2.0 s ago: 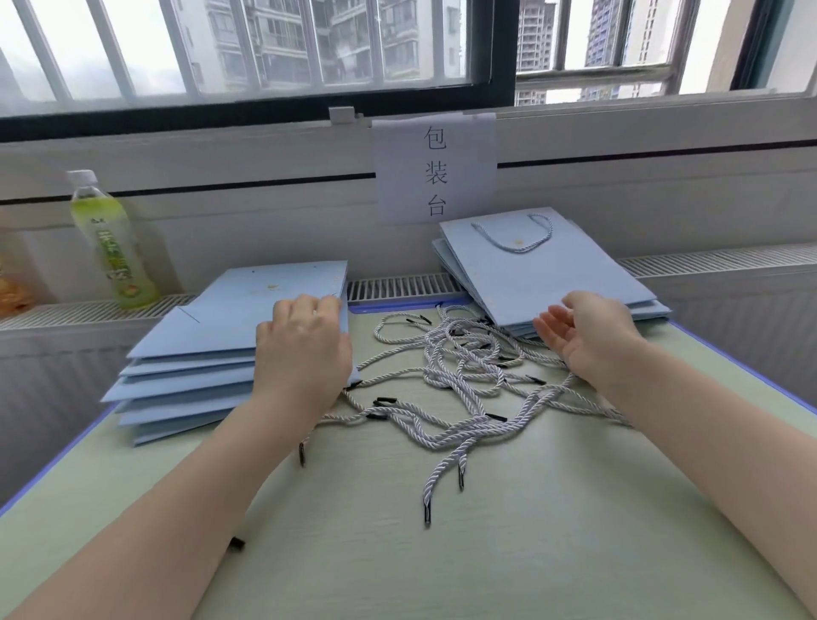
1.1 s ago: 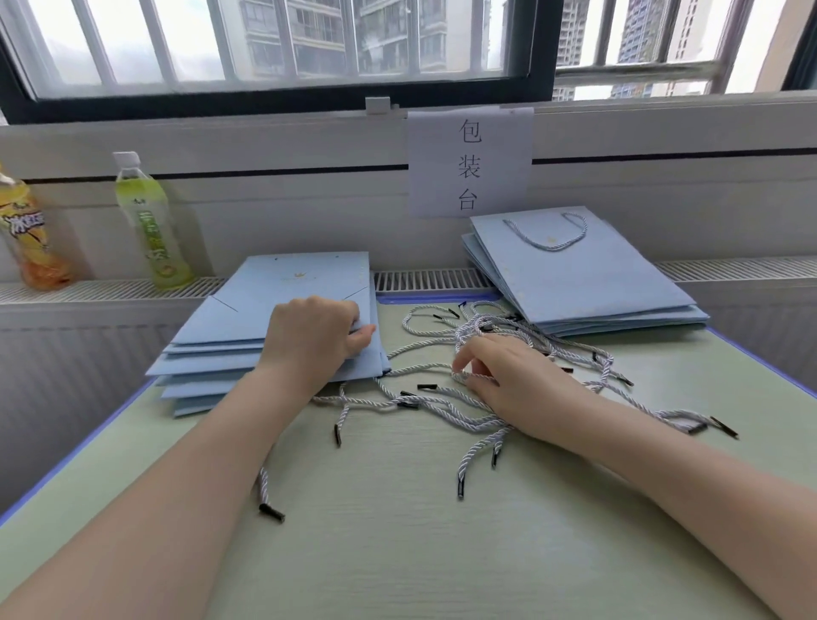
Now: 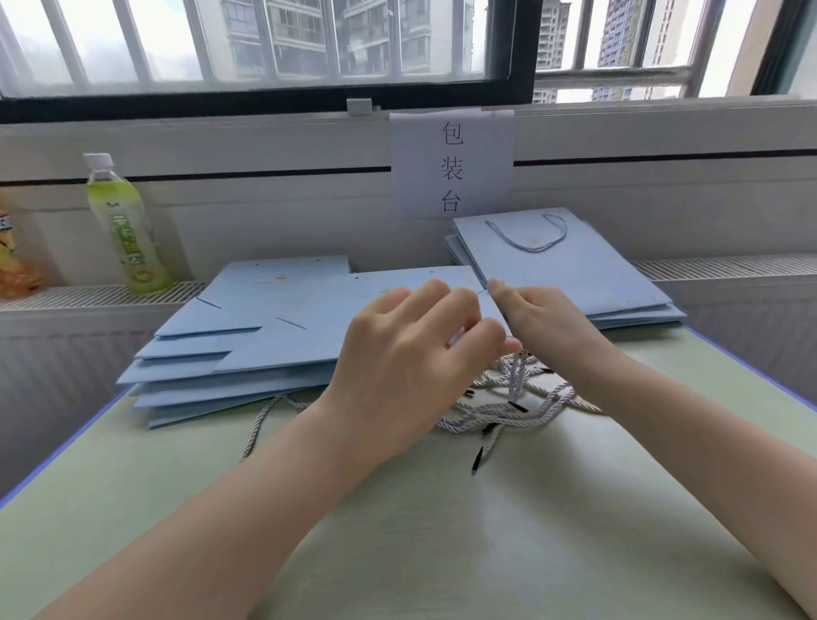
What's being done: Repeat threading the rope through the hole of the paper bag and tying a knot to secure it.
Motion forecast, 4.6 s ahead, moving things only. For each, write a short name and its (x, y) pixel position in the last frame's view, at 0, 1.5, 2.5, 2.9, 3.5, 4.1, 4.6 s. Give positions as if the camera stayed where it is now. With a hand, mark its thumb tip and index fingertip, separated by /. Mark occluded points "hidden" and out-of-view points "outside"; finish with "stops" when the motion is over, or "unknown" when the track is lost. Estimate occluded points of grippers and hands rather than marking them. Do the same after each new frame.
light blue paper bag: (342, 317) (532, 159) (484, 419) (533, 497) (543, 506) stops
silver rope with black tips: (517, 373) (506, 382) (558, 313) (450, 287) (460, 319) (454, 335) (473, 344)
left hand: (505, 312)/(464, 331) (493, 307)/(520, 286) (368, 294)/(358, 283) (445, 342)/(428, 321) (452, 312)/(441, 313) (416, 328)/(446, 335) (430, 331)/(450, 341)
right hand: (485, 278)/(501, 348) (499, 264)/(478, 281) (565, 242)/(531, 240) (472, 281)/(456, 279) (483, 302)/(478, 313) (466, 309)/(461, 295) (457, 327)/(445, 325)

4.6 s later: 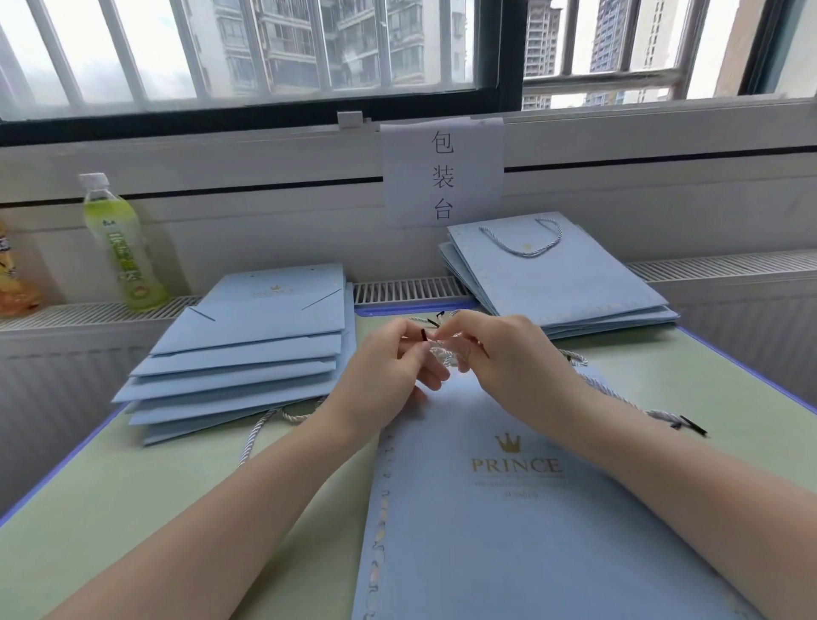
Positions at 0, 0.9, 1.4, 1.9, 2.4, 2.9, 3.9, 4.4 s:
light blue paper bag: (536, 514) (536, 514) (536, 514) (535, 522) (524, 531) (531, 527) (535, 534) (477, 499)
silver rope with black tips: (466, 352) (482, 357) (479, 357) (489, 364) (523, 355) (488, 362) (454, 356) (464, 305)
left hand: (421, 340)/(441, 350) (454, 352)/(447, 346) (427, 345)/(436, 350) (419, 361)/(422, 365) (419, 325)/(394, 373) (434, 344)/(424, 365) (433, 329)/(439, 369) (352, 308)/(329, 349)
right hand: (448, 335)/(436, 333) (450, 347)/(455, 354) (439, 343)/(441, 344) (427, 363)/(441, 361) (426, 352)/(443, 362) (422, 357)/(446, 384) (406, 366)/(433, 358) (484, 271)/(509, 316)

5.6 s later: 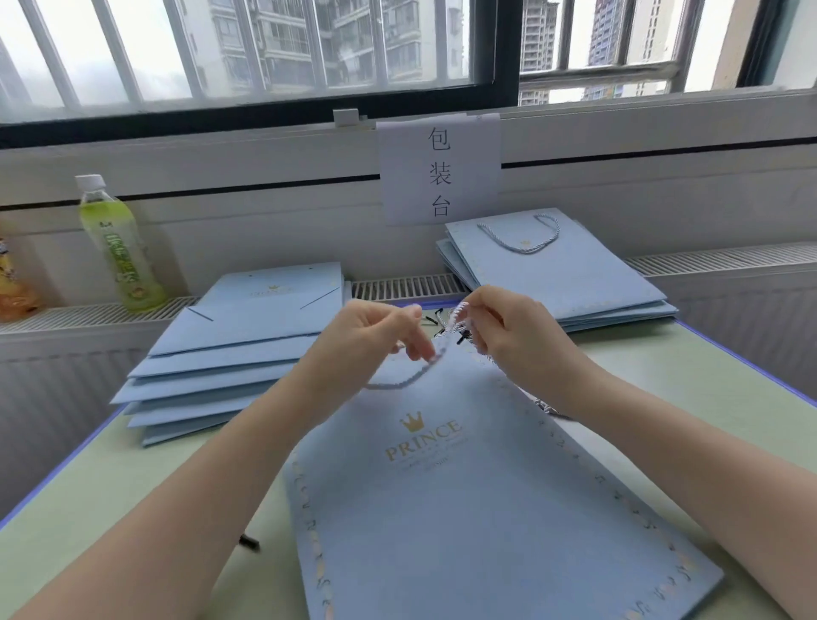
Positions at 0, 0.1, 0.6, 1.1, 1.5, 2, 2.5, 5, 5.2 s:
light blue paper bag: (472, 499) (472, 499) (485, 532) (486, 540) (488, 559) (489, 561) (491, 562) (452, 449) (463, 460)
silver rope with black tips: (434, 359) (462, 413) (453, 444) (448, 464) (447, 473) (447, 485) (446, 479) hidden hidden
left hand: (425, 312)/(436, 358) (408, 340)/(417, 351) (429, 348)/(412, 357) (416, 352)/(415, 361) (396, 354)/(387, 372) (410, 349)/(408, 380) (415, 342)/(416, 380) (273, 244)/(323, 274) (355, 307)/(357, 318)
right hand: (477, 307)/(457, 324) (481, 316)/(450, 323) (430, 343)/(426, 347) (419, 356)/(419, 354) (413, 363)/(406, 360) (412, 361)/(410, 360) (412, 363)/(421, 358) (480, 330)/(486, 342) (528, 337)/(520, 344)

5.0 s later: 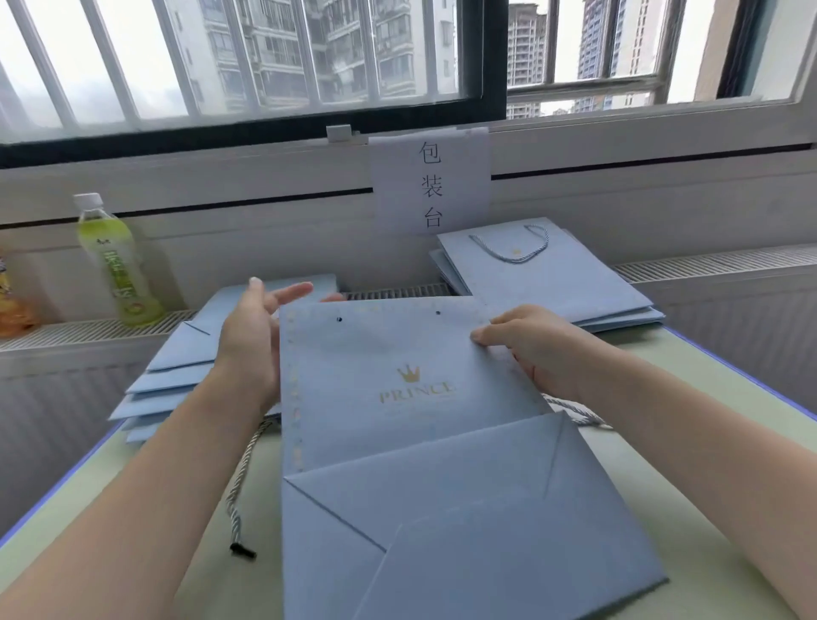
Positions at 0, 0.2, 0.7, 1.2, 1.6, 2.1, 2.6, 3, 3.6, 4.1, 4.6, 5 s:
light blue paper bag: (440, 458) (451, 468) (470, 491) (470, 490) (471, 493) (519, 543) (519, 543) (519, 543) (519, 543) (520, 556) (524, 585) (520, 573)
silver rope with black tips: hidden hidden hidden hidden hidden (434, 324) (427, 317) (463, 398) (424, 360) (475, 383) (469, 355) (448, 340)
left hand: (267, 260)/(316, 287) (348, 320)/(349, 330) (370, 337)/(355, 364) (367, 337)/(356, 358) (369, 339)/(356, 363) (436, 356)/(426, 363) (383, 318)/(406, 347) (416, 373)/(387, 388) (408, 333)/(395, 339) (435, 410)/(404, 400) (421, 398)/(405, 400) (437, 407)/(404, 405)
right hand: (470, 340)/(476, 351) (518, 346)/(510, 353) (534, 355)/(534, 363) (525, 358)/(526, 365) (530, 355)/(534, 364) (459, 281)/(459, 292) (484, 292)/(482, 288) (471, 297)/(456, 294) (449, 347)/(429, 338) (476, 301)/(455, 301) (415, 393)/(419, 399) (434, 365)/(442, 373)

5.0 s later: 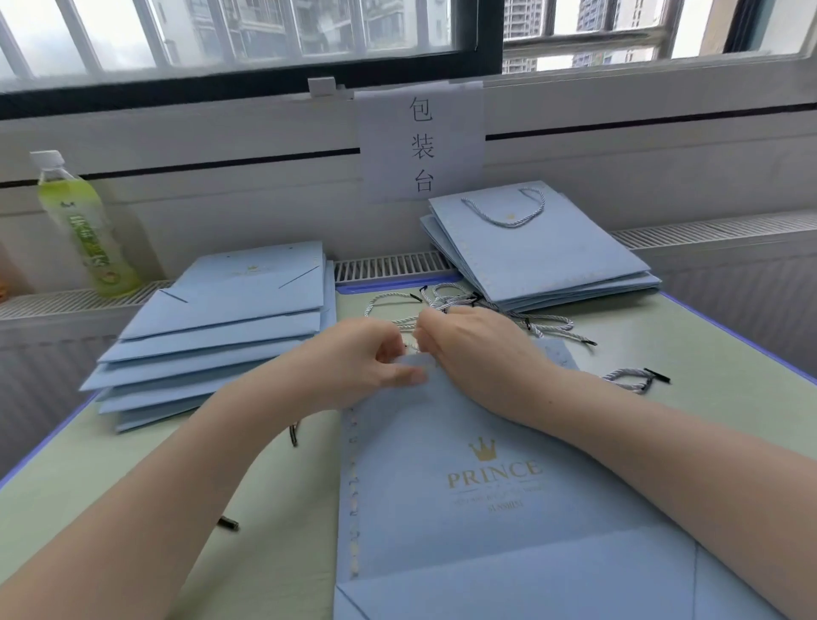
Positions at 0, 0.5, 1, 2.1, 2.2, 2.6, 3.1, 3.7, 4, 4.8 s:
light blue paper bag: (517, 539) (518, 523) (511, 514) (503, 522) (505, 528) (511, 525) (515, 519) (509, 513) (503, 509) (467, 503)
silver rope with black tips: (440, 304) (437, 318) (455, 332) (427, 328) (427, 330) (434, 326) (432, 334) (419, 296) (478, 245) (389, 259)
left hand: (428, 374)/(394, 372) (428, 344)/(419, 349) (415, 322)/(389, 319) (401, 321)/(370, 333) (399, 327)/(367, 338) (404, 323)/(414, 352) (410, 322)/(400, 344) (404, 306)/(372, 335) (392, 301)/(351, 333) (346, 230)/(360, 271)
right hand: (425, 331)/(433, 339) (419, 315)/(408, 320) (471, 296)/(458, 288) (391, 338)/(401, 323) (389, 343)/(399, 326) (394, 328)/(402, 332) (396, 352)/(402, 341) (420, 256)/(447, 304) (493, 186)/(517, 239) (430, 288)/(429, 310)

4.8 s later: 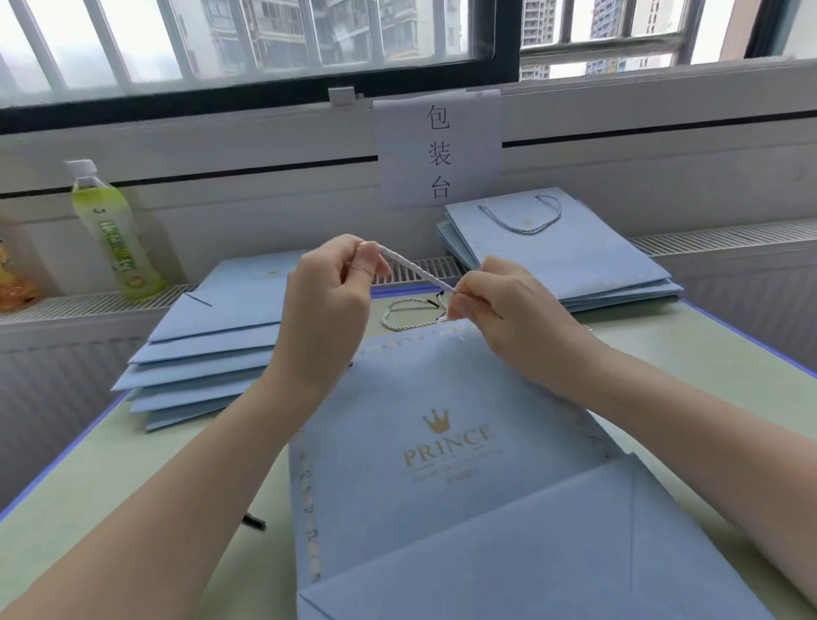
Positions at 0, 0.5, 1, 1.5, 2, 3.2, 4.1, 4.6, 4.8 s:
light blue paper bag: (488, 509) (446, 501) (446, 501) (446, 501) (453, 535) (466, 568) (467, 582) (499, 563) (496, 568)
silver rope with black tips: (411, 266) (469, 357) (466, 385) (464, 396) (459, 429) (440, 466) (426, 488) (435, 472) (430, 478)
left hand: (371, 238)/(383, 277) (429, 320)/(411, 348) (434, 324)/(448, 295) (436, 321)/(443, 328) (432, 351)/(408, 356) (405, 331)/(414, 355) (407, 336)/(409, 356) (418, 346)/(392, 377) (432, 347)/(408, 378)
right hand: (451, 295)/(449, 316) (475, 274)/(452, 275) (457, 299)/(436, 299) (440, 310)/(432, 319) (432, 343)/(430, 346) (392, 375)/(415, 349) (401, 374)/(398, 367) (406, 366)/(401, 353) (410, 348)/(402, 350)

